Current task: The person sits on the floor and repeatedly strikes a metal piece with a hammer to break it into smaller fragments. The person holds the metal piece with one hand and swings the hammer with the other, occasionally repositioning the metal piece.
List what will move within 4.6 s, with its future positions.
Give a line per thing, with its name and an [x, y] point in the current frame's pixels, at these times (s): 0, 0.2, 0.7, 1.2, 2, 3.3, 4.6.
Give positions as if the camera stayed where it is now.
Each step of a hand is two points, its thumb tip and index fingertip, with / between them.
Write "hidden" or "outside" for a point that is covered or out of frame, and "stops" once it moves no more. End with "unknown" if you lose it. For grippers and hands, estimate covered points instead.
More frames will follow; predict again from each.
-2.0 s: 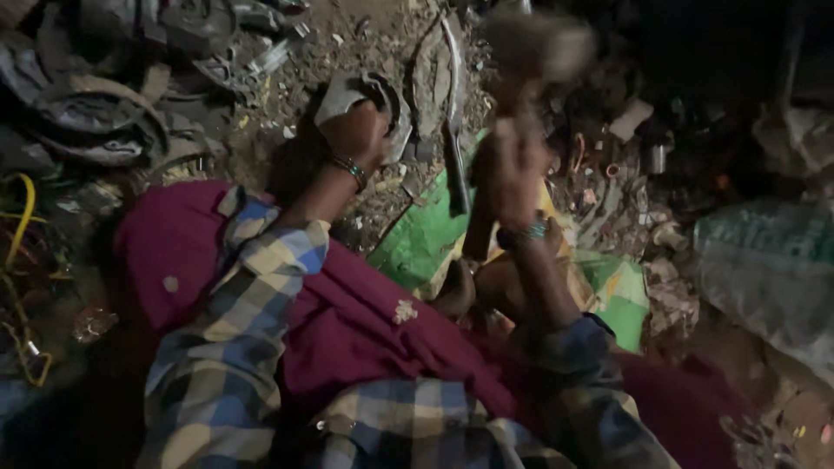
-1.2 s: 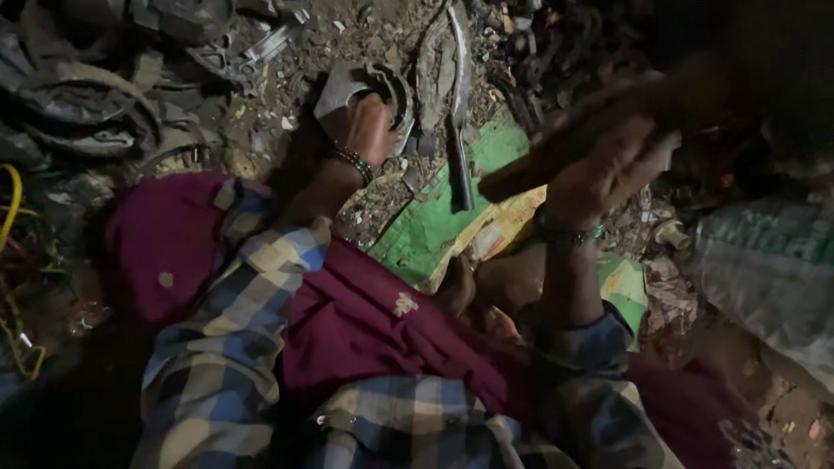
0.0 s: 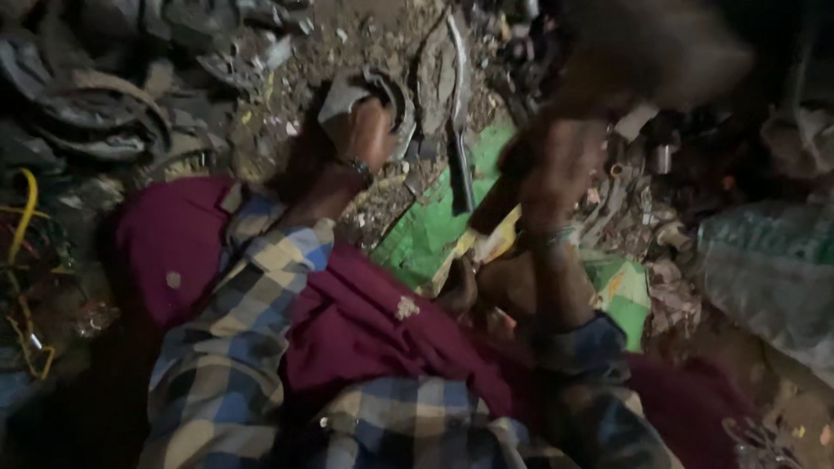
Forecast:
wooden-handled hammer: [593, 98] [641, 140] [649, 107] [518, 104] [601, 91] [614, 88] [449, 156]
left hand: [400, 135]/[390, 114] [408, 139]/[391, 125] [388, 149]/[382, 143] [384, 141]/[382, 139] [375, 138]/[375, 140] [386, 145]/[381, 134] [399, 102]/[389, 104]
right hand: [563, 131]/[583, 93] [549, 144]/[555, 110] [608, 151]/[616, 120] [499, 134]/[497, 124] [558, 144]/[555, 119] [558, 139]/[568, 105] [432, 163]/[444, 158]

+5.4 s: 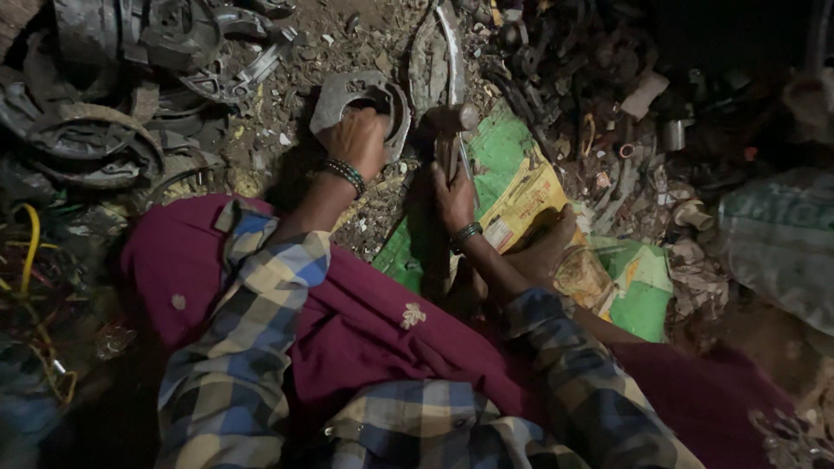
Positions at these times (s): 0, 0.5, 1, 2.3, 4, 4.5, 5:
wooden-handled hammer: [452, 150] [530, 84] [442, 127] [468, 115] [532, 144] [521, 149] [521, 149]
left hand: [380, 144]/[381, 134] [378, 147]/[377, 144] [384, 132]/[391, 114] [379, 148]/[365, 137] unknown
right hand: [432, 160]/[446, 156] [498, 121]/[510, 123] [428, 160]/[446, 129] [451, 136]/[461, 131] [515, 145]/[551, 128] [433, 135]/[436, 101] [506, 119]/[498, 97]

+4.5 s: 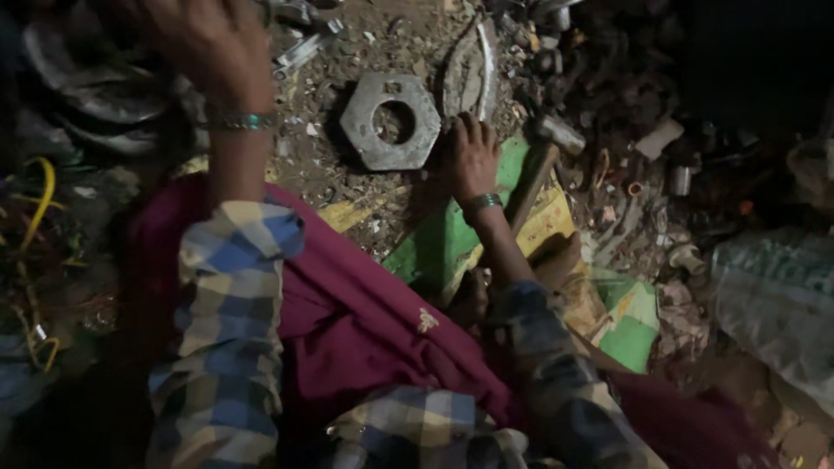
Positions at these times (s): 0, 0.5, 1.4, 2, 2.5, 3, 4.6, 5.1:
flat dark lining fragments: hidden hidden [391, 143] [399, 159] [380, 149] [376, 153] hidden hidden
left hand: outside [436, 152]/[441, 146] [406, 151]/[402, 140] [384, 123]/[402, 139] [369, 115]/[383, 118] [371, 114]/[385, 120] unknown
right hand: [451, 146]/[459, 113] [524, 141]/[519, 118] [470, 134]/[490, 125] [457, 130]/[477, 113] [402, 167]/[414, 121] [419, 159]/[423, 138] [461, 153]/[470, 138] [461, 153]/[467, 125]

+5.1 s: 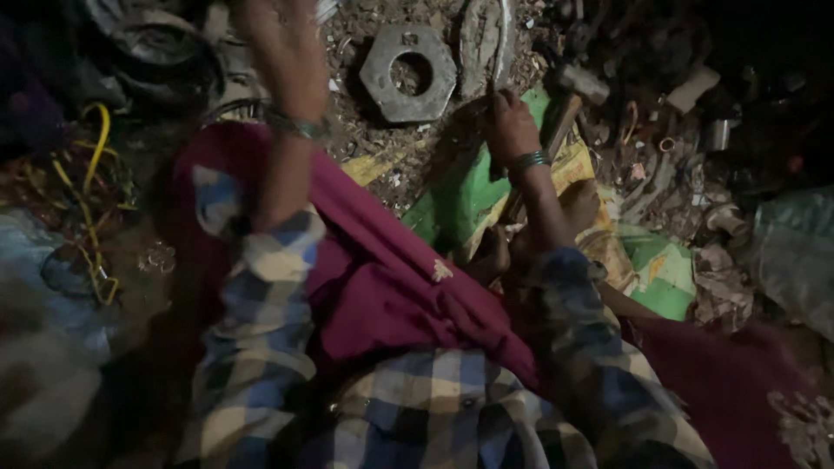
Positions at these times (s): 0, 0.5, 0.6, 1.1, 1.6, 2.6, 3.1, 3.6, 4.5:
left hand: [352, 19]/[340, 7] [315, 82]/[317, 80] [320, 87]/[321, 85] [365, 141]/[368, 133] [362, 144]/[369, 125] [378, 164]/[380, 156] [377, 213]/[375, 198] [394, 187]/[386, 170] [382, 187]/[412, 139]
right hand: [482, 116]/[488, 87] [439, 159]/[444, 114] [431, 173]/[425, 132] [465, 135]/[456, 102] [412, 166]/[405, 127] [424, 155]/[418, 138] [443, 172]/[454, 173] [425, 170]/[438, 135] [413, 174]/[424, 137]

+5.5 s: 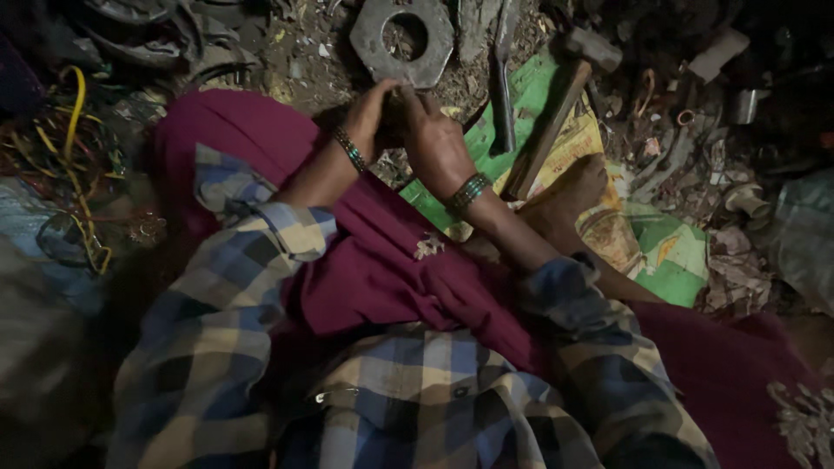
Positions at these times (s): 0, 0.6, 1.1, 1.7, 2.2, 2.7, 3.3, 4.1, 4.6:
handful of small scrap debris: [394, 115] outside hidden hidden hidden hidden hidden hidden hidden
left hand: [393, 76]/[412, 91] outside unknown
right hand: [414, 128]/[409, 85] [491, 69]/[496, 30] [482, 75]/[489, 39] [485, 76]/[487, 63] [432, 115]/[433, 79] [408, 127]/[409, 90] [454, 122]/[456, 94] [405, 133]/[429, 89] [402, 130]/[414, 74]

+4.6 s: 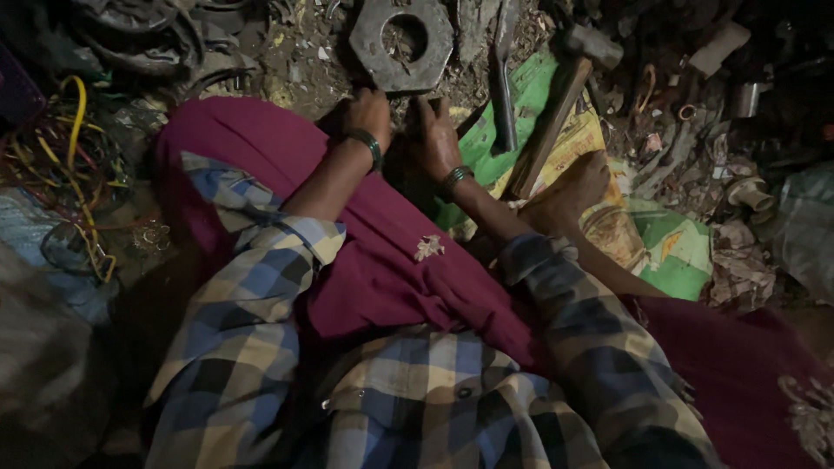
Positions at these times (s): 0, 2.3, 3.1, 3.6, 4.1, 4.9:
curved metal brake shoe: hidden hidden hidden hidden outside [442, 56]
left hand: [380, 103]/[381, 94] outside [398, 43]/outside [412, 39]/outside [423, 28]/outside [428, 96]/[419, 73]
right hand: [402, 131]/[413, 75] [462, 101]/[474, 41] unknown

